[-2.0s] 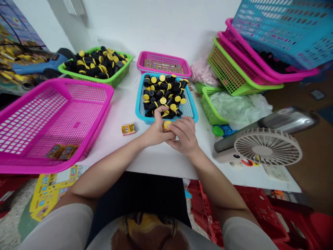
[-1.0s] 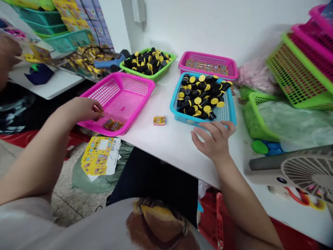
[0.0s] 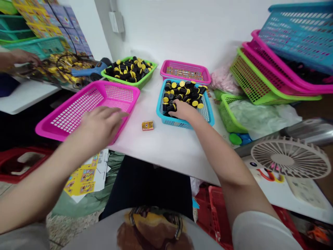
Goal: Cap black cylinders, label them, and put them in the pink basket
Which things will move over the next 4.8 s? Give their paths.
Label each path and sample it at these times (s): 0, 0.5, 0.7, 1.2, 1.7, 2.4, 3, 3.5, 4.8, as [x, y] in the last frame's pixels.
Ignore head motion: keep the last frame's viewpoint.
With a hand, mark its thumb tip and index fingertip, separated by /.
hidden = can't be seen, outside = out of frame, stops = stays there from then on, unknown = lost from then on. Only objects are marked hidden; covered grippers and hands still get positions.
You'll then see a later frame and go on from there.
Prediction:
black cylinder with yellow cap: [173, 107] [191, 109] [193, 119] [189, 121] [188, 122] [198, 117] [203, 118] [198, 121] [190, 124]
yellow printed label sleeve: hidden hidden hidden hidden hidden [182, 119] [186, 126] [185, 123] [181, 126]
left hand: [121, 123]/[125, 119] [146, 133]/[151, 129] [144, 134]/[150, 129] [149, 131]/[150, 127] [152, 135]/[159, 126] [182, 120]/[176, 124] [186, 119]/[174, 134] [184, 115]/[174, 134] [186, 130]/[188, 117]
right hand: [169, 113]/[172, 104] [190, 115]/[190, 104] [191, 124]/[192, 115] [188, 125]/[186, 117] [187, 126]/[185, 118] [189, 123]/[196, 111] [210, 119]/[207, 114] [204, 121]/[203, 117] [186, 126]/[192, 121]

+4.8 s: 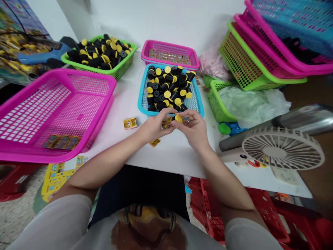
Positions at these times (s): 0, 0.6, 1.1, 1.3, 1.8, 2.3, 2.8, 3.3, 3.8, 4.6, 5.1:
black cylinder with yellow cap: [176, 120] [171, 122] [164, 128] [165, 128] [167, 125] [147, 149] [42, 140] [46, 140] [39, 141] stops
yellow printed label sleeve: [155, 142] [155, 142] [155, 142] [155, 142] [155, 142] [155, 142] [155, 142] [155, 142] [155, 142] [168, 122] [169, 132]
left hand: [173, 127]/[174, 111] [180, 128]/[173, 111] [176, 137]/[178, 118] [174, 138]/[174, 117] [178, 131]/[169, 114] [153, 154]/[153, 143] [55, 138]/[47, 136] [58, 128]/[53, 127] [156, 171]/[156, 154] [176, 124]/[173, 119] [170, 134]/[171, 119]
right hand: [172, 123]/[179, 116] [169, 131]/[170, 118] [165, 136]/[163, 125] [164, 135]/[162, 126] [166, 131]/[162, 127] [159, 148]/[156, 153] [179, 108]/[180, 104] [168, 114]/[171, 112] [180, 113]/[182, 111] [179, 114]/[180, 112] [186, 113]/[190, 108]

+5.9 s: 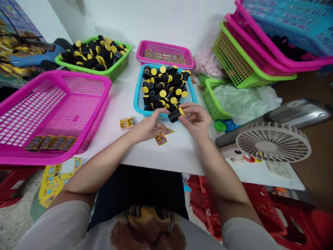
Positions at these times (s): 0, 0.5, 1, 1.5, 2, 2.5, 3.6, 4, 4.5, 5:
black cylinder with yellow cap: [176, 115] [173, 118] [173, 116] [171, 121] [168, 117] [162, 119] [158, 124] [160, 121] [31, 133] [14, 145]
yellow printed label sleeve: [167, 131] [167, 125] [166, 124] [163, 124] [161, 121] [161, 123] hidden hidden hidden hidden
left hand: [168, 132]/[168, 115] [164, 124]/[164, 106] [169, 125]/[160, 97] [172, 129]/[160, 98] [169, 125]/[156, 100] [171, 125]/[162, 104] [170, 128]/[166, 108] [166, 122]/[161, 103] [65, 128]/[59, 124] [41, 138]/[32, 136]
right hand: [179, 119]/[183, 113] [177, 120]/[180, 114] [176, 117]/[178, 113] [171, 125]/[178, 124] [168, 119]/[171, 113] [162, 130]/[163, 114] [157, 131]/[154, 123] [158, 126]/[156, 119] [172, 122]/[174, 116] [171, 116]/[177, 104]

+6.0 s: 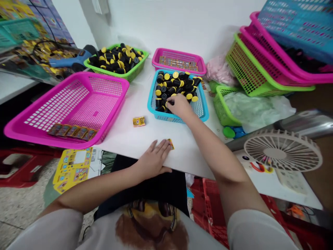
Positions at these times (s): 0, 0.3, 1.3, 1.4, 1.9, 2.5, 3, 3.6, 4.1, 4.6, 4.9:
black cylinder with yellow cap: [171, 102] [191, 108] [195, 113] [195, 113] [194, 114] [186, 113] [194, 109] [184, 113] [185, 115] [181, 115] [181, 117]
yellow printed label sleeve: [170, 144] [164, 168] [174, 113] [173, 111] [179, 122] [176, 117] [180, 120] [175, 115] [178, 118] [171, 119] [173, 118]
left hand: [170, 167]/[170, 147] [158, 172]/[164, 169] [179, 111]/[172, 115] [178, 107]/[169, 118] [176, 120]/[173, 131] [182, 121]/[182, 115] [179, 118]/[181, 126] [172, 111]/[181, 114] [177, 120]/[185, 109] [182, 123]/[182, 111] [181, 124]/[181, 103]
right hand: [167, 104]/[165, 102] [187, 108]/[187, 102] [195, 116]/[199, 106] [196, 117]/[201, 109] [203, 111]/[203, 118] [189, 115]/[194, 120] [203, 107]/[204, 116] [189, 112]/[194, 119] [190, 112]/[193, 119] [183, 118]/[190, 126] [176, 122]/[179, 112]

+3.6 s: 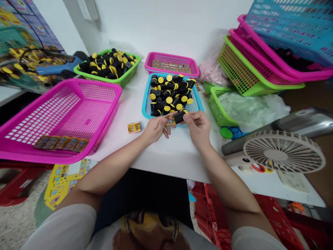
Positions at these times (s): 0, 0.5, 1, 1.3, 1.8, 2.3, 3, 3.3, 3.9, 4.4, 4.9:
black cylinder with yellow cap: [180, 117] [181, 119] [177, 120] [177, 121] [178, 125] [173, 121] [167, 128] [168, 129] [94, 123] [95, 130] [95, 133]
left hand: [167, 116]/[177, 117] [173, 125]/[181, 113] [178, 128]/[177, 115] [178, 128]/[176, 107] [178, 130]/[180, 112] [178, 126]/[164, 96] [179, 135]/[175, 109] [178, 136]/[173, 109] [111, 129]/[103, 127] [108, 136]/[99, 135] [120, 135]/[128, 127]
right hand: [185, 116]/[191, 122] [186, 116]/[190, 122] [178, 123]/[187, 130] [173, 127]/[175, 116] [173, 127]/[175, 123] [166, 139]/[171, 118] [167, 137]/[167, 127] [167, 135]/[166, 132] [171, 126]/[168, 119] [171, 122]/[170, 119] [166, 111]/[169, 98]

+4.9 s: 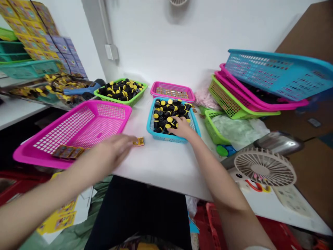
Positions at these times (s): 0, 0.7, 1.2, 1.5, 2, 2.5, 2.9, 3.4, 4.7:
black cylinder with yellow cap: hidden [178, 130] [182, 135] [180, 135] [180, 133] [196, 132] [190, 136] [186, 136] [175, 140]
yellow printed label sleeve: hidden hidden [138, 141] [138, 140] [161, 148] [179, 138] [180, 138] [177, 139] [172, 142]
left hand: [129, 146]/[135, 140] [136, 149]/[141, 146] [134, 150]/[136, 149] [130, 150]/[135, 147] [161, 148]/[161, 147] [177, 137]/[175, 143] [178, 138]/[182, 137] [181, 143]/[180, 135] [184, 151]/[176, 136]
right hand: [167, 129]/[170, 118] [174, 130]/[171, 128] [179, 134]/[176, 132] [178, 134]/[175, 132] [177, 134]/[178, 128] [201, 132]/[200, 128] [197, 132]/[192, 131] [183, 142]/[186, 133] [171, 149]/[176, 137]

